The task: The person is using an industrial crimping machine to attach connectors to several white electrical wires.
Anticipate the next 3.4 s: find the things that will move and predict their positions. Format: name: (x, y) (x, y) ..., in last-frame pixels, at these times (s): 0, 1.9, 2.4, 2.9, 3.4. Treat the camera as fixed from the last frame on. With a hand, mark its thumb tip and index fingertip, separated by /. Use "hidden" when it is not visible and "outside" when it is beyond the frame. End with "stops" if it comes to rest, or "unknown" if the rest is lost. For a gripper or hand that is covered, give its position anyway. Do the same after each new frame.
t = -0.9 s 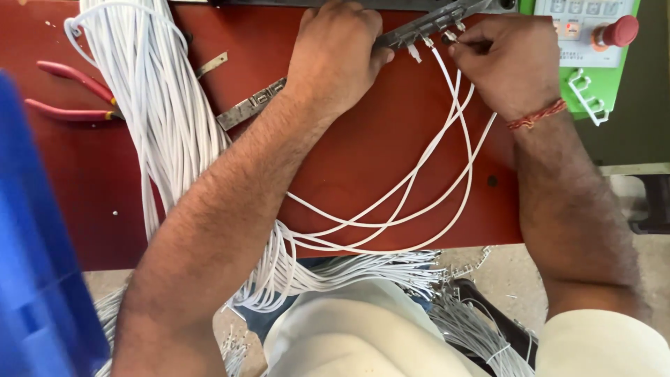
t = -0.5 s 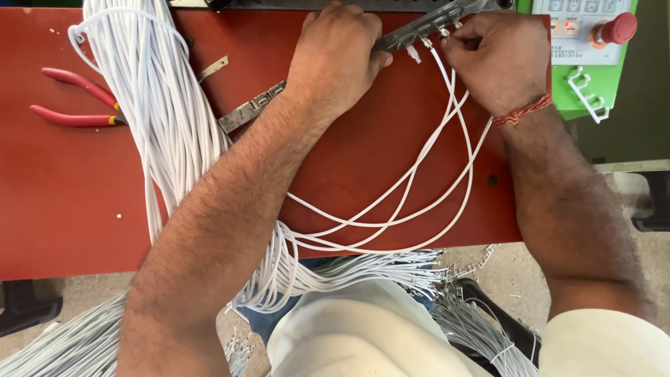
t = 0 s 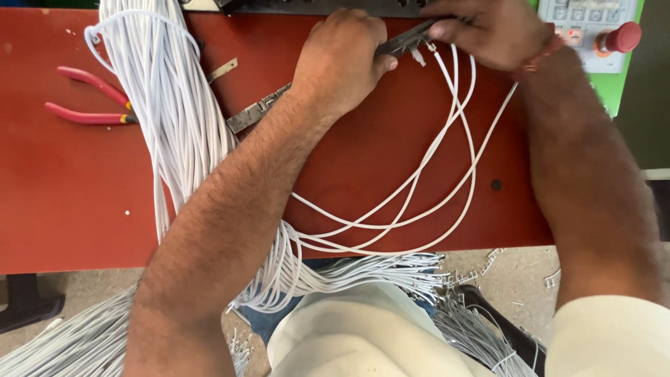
several loose white wires with connectors: (448, 126) (376, 81) (375, 88) (385, 81) (381, 100)
left hand: (392, 65)/(373, 53) outside outside outside outside

